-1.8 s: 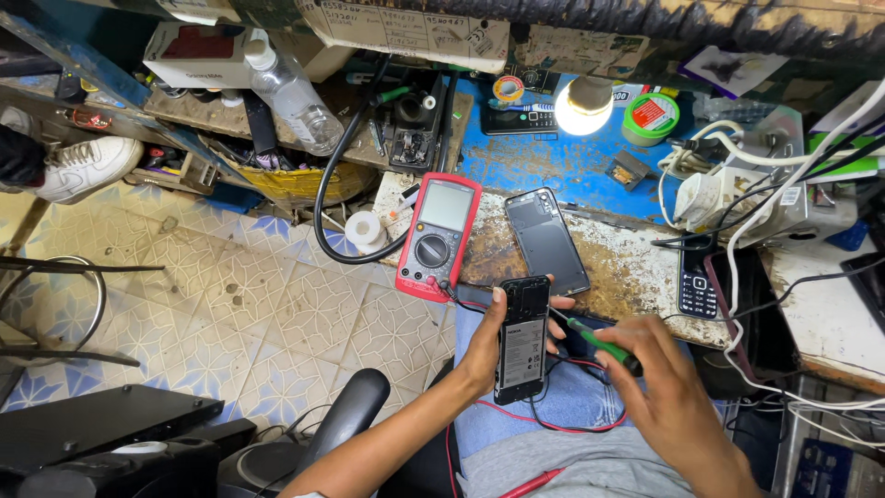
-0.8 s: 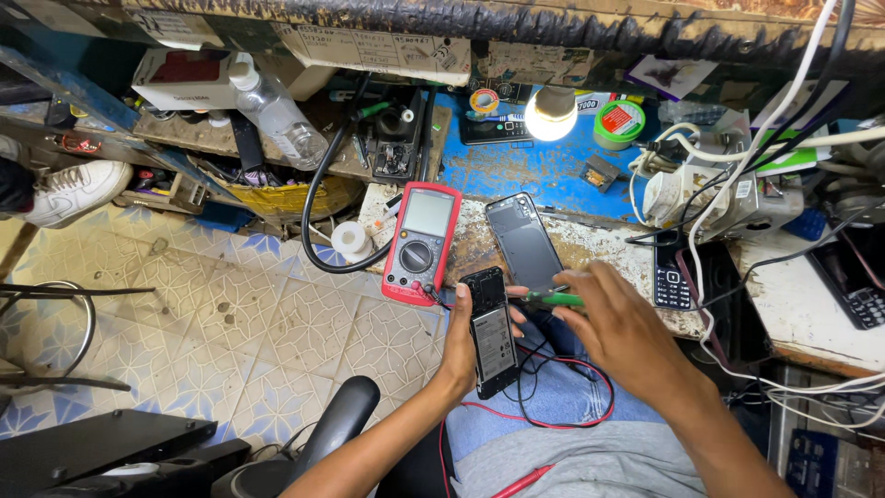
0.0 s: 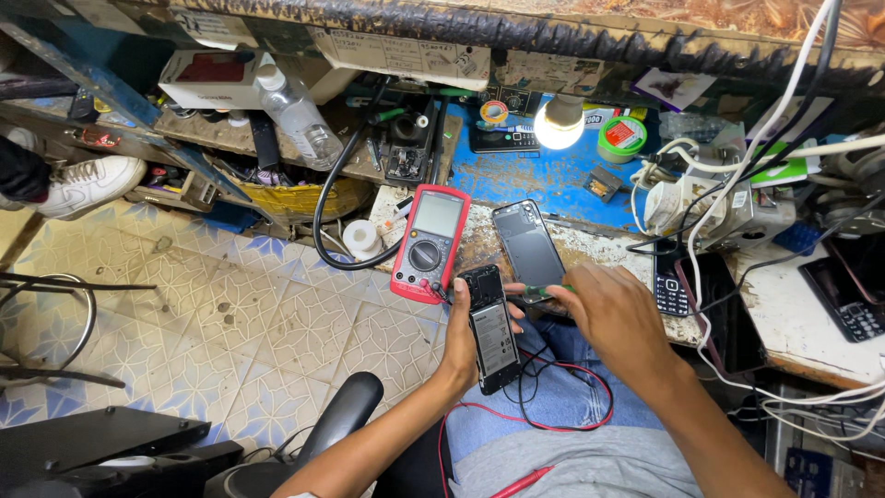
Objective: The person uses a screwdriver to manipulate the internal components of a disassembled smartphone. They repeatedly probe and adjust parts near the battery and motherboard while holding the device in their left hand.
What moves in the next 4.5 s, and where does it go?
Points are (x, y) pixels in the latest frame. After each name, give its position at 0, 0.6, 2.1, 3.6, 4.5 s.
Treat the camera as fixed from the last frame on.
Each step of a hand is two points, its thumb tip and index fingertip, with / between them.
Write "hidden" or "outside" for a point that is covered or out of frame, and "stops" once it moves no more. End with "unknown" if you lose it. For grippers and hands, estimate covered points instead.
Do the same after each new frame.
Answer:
green-handled screwdriver: (542, 292) (579, 280) (580, 294) (580, 289) (543, 317)
left hand: (459, 289)/(523, 294) (451, 291)/(516, 290) (484, 293)/(531, 286) (454, 278)/(508, 261) (466, 286)/(525, 280)
right hand: (551, 303)/(571, 301) (579, 292)/(579, 283) (578, 302)/(579, 295) (582, 300)/(586, 295) (567, 329)/(568, 327)

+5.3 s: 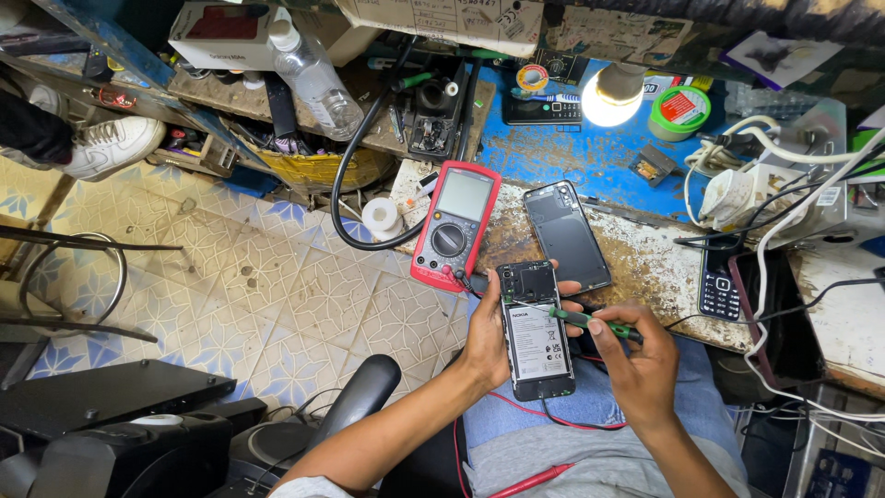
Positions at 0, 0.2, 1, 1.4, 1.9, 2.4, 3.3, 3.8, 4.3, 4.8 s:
green-handled screwdriver: (573, 318) (572, 318) (572, 333) (579, 329) (581, 334) (579, 332) (615, 301) (611, 298) (621, 298) (623, 296)
left hand: (495, 277)/(561, 273) (495, 277)/(561, 273) (509, 289)/(556, 269) (513, 293)/(553, 268) (511, 292)/(547, 267) (512, 295)/(549, 272) (490, 285)/(542, 279) (495, 280)/(558, 287) (511, 277)/(569, 281) (506, 271)/(565, 267)
right hand: (598, 329)/(598, 329) (598, 328)/(598, 329) (588, 356)/(592, 361) (588, 350)/(612, 355) (598, 366)/(596, 347) (595, 351)/(623, 359) (617, 319)/(621, 310) (611, 315)/(614, 305) (621, 316)/(627, 306) (627, 314)/(633, 306)

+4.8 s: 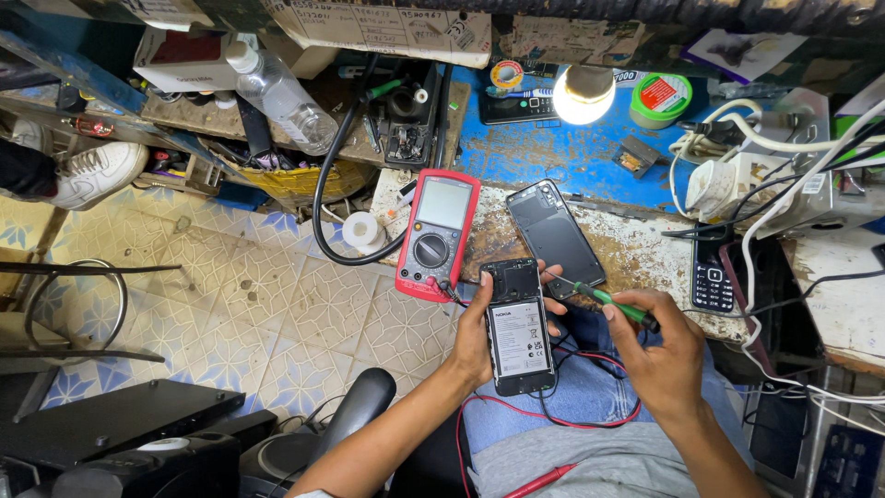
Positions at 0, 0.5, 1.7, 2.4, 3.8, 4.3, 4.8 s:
opened black smartphone with exposed battery: (517, 326) (519, 327) (521, 328) (523, 327) (523, 331) (534, 342) (545, 356)
green-handled screwdriver: (608, 299) (611, 301) (613, 301) (620, 296) (622, 305) (632, 327) (600, 340)
left hand: (488, 282)/(549, 272) (490, 281)/(549, 270) (492, 282)/(554, 273) (496, 281)/(566, 281) (494, 288)/(562, 275) (499, 291)/(563, 276) (516, 304)/(582, 292)
right hand: (613, 318)/(620, 309) (615, 318)/(621, 307) (617, 315)/(622, 308) (626, 310)/(630, 303) (635, 314)/(640, 313) (644, 353)/(657, 341) (608, 369)/(613, 354)

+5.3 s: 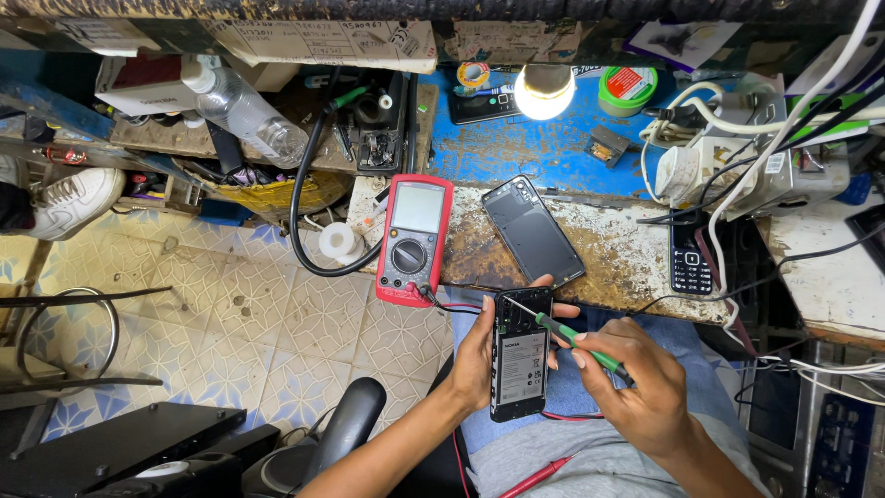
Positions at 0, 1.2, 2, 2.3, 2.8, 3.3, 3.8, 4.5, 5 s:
opened black smartphone with exposed battery: (521, 354) (520, 353) (514, 357) (516, 366) (522, 375) (512, 370) (513, 366) (511, 358) (498, 344)
green-handled screwdriver: (568, 335) (567, 334) (588, 326) (590, 331) (592, 329) (579, 324) (580, 328) (581, 310) (575, 292)
left hand: (492, 305)/(555, 287) (492, 306)/(555, 287) (511, 315)/(546, 285) (513, 320)/(548, 293) (515, 321)/(556, 301) (510, 316)/(547, 291) (508, 314)/(546, 291) (481, 306)/(518, 277) (456, 299)/(502, 274)
right hand: (579, 362)/(582, 348) (578, 360)/(582, 348) (608, 346)/(624, 340) (609, 355)/(620, 343) (608, 362)/(616, 325) (607, 344)/(628, 350) (601, 359)/(602, 339) (596, 329)/(597, 314) (584, 306)/(582, 301)

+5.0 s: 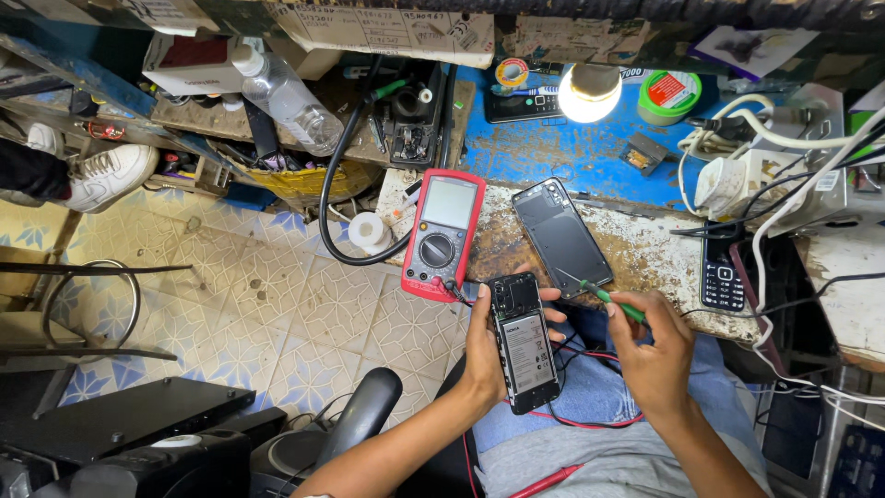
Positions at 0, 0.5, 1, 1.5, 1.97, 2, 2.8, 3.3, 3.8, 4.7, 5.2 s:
opened black smartphone with exposed battery: (523, 343) (525, 344) (531, 352) (532, 352) (532, 352) (532, 352) (533, 354) (534, 353) (536, 354) (533, 353) (535, 365)
green-handled screwdriver: (606, 297) (614, 311) (561, 339) (560, 338) (561, 338) (561, 338) (564, 340) (571, 344) (570, 342) (586, 344) (590, 337)
left hand: (484, 296)/(531, 274) (485, 295)/(537, 276) (497, 297)/(551, 282) (498, 297)/(553, 281) (500, 296)/(557, 283) (500, 296)/(557, 283) (502, 299)/(558, 283) (507, 303)/(559, 282) (502, 300)/(563, 282) (511, 304)/(555, 275) (518, 318)/(554, 286)
right hand: (615, 312)/(613, 307) (624, 334)/(635, 317) (580, 365)/(580, 353) (579, 363)/(577, 354) (582, 363)/(580, 351) (583, 363)/(581, 351) (580, 365)/(580, 354) (593, 368)/(592, 358) (588, 368)/(589, 353) (605, 366)/(606, 350) (612, 344)/(634, 360)

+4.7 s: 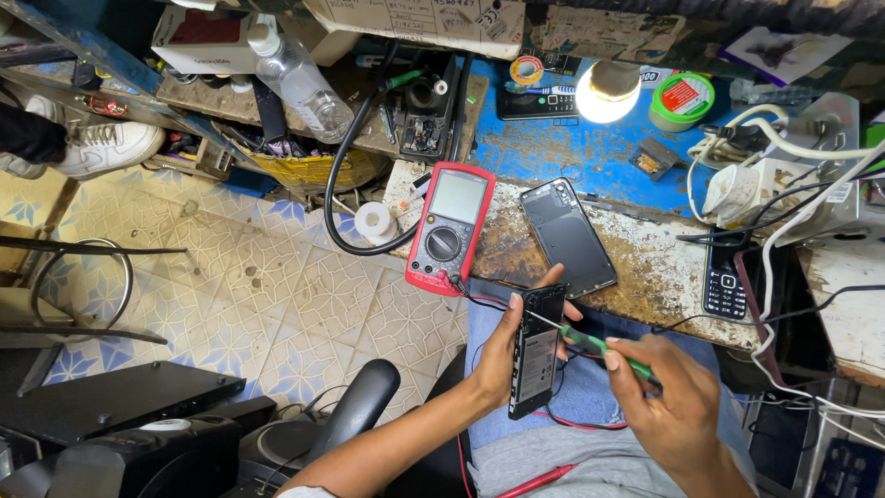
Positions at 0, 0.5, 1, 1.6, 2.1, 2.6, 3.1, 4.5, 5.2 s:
green-handled screwdriver: (592, 344) (596, 338) (595, 347) (600, 342) (595, 337) (617, 299) (611, 302) (616, 319) (628, 326)
left hand: (518, 302)/(561, 275) (524, 316)/(560, 286) (527, 316)/(558, 288) (524, 316)/(564, 292) (526, 316)/(564, 292) (489, 288)/(537, 277) (494, 288)/(542, 278) (505, 293)/(566, 282) (495, 290)/(565, 279)
right hand: (611, 367)/(612, 352) (619, 346)/(639, 363) (619, 377)/(617, 359) (609, 374)/(617, 332) (612, 357)/(628, 357) (621, 314)/(626, 309) (615, 318)/(619, 313) (620, 332)/(624, 330) (645, 342)/(650, 337)

